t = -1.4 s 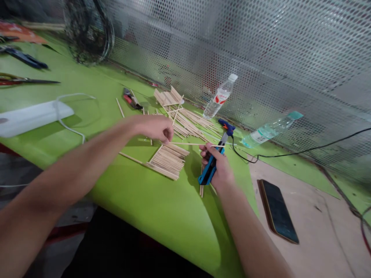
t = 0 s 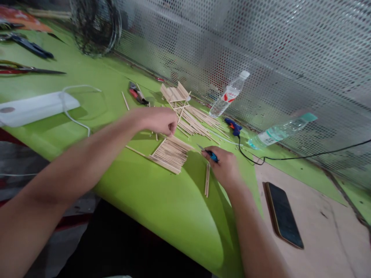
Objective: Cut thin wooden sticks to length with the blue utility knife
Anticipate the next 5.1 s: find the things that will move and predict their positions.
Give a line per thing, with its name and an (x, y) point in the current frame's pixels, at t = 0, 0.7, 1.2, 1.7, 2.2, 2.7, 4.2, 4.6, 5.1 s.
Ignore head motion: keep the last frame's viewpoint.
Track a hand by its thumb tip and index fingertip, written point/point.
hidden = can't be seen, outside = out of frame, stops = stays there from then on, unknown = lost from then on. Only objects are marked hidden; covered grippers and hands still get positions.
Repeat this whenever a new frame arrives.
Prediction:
blue utility knife: (212, 156) (210, 154) (212, 154) (209, 153) (210, 153) (210, 153) (195, 181) stops
left hand: (170, 136)/(171, 138) (169, 135)/(171, 137) (168, 136)/(170, 136) (168, 135)/(169, 137) (172, 137)/(175, 138) (187, 144)/(184, 148) (189, 145)/(181, 147) (187, 145)/(179, 147) (187, 143)/(179, 146)
right hand: (205, 153)/(201, 152) (206, 153)/(201, 152) (207, 152)/(203, 152) (206, 152)/(201, 151) (206, 152)/(201, 151) (206, 151)/(200, 151) (192, 151)/(193, 156) stops

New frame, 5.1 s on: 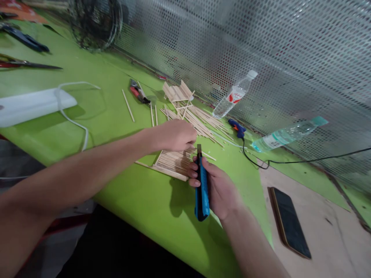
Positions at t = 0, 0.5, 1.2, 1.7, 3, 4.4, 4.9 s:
blue utility knife: (201, 187) (205, 185) (210, 183) (216, 187) (249, 241) (244, 241) (243, 235)
thin wooden stick: (194, 149) (197, 148) (197, 149) (205, 148) (226, 191) stops
left hand: (191, 145)/(182, 149) (194, 144)/(185, 149) (195, 144)/(190, 149) (200, 146)/(197, 149) (215, 187)/(219, 190) stops
right hand: (198, 157)/(197, 160) (201, 156)/(199, 158) (204, 157)/(199, 159) (211, 158)/(208, 160) (236, 202)/(233, 208) (231, 208)/(229, 215) (235, 202)/(230, 210)

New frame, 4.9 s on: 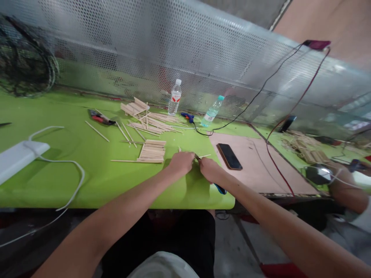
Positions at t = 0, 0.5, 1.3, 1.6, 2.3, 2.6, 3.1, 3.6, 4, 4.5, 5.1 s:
blue utility knife: (211, 177) (208, 173) (203, 166) (189, 160) stops
thin wooden stick: (195, 158) (190, 151) (190, 151) (178, 146) (176, 143) stops
flat panel of glued wooden sticks: (152, 151) (152, 151) (152, 151) (145, 143) (139, 143) stops
left hand: (188, 161)/(193, 162) (184, 153)/(188, 153) (186, 150)/(187, 153) (174, 145)/(174, 149) (170, 145)/(171, 145) stops

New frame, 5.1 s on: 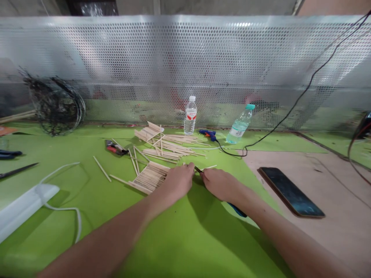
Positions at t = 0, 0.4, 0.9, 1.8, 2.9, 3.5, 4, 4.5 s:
left hand: (189, 175)/(192, 174) (191, 175)/(192, 173) (192, 174)/(192, 171) (188, 172)/(190, 175) (195, 170)/(190, 175) (192, 172)/(191, 176) stops

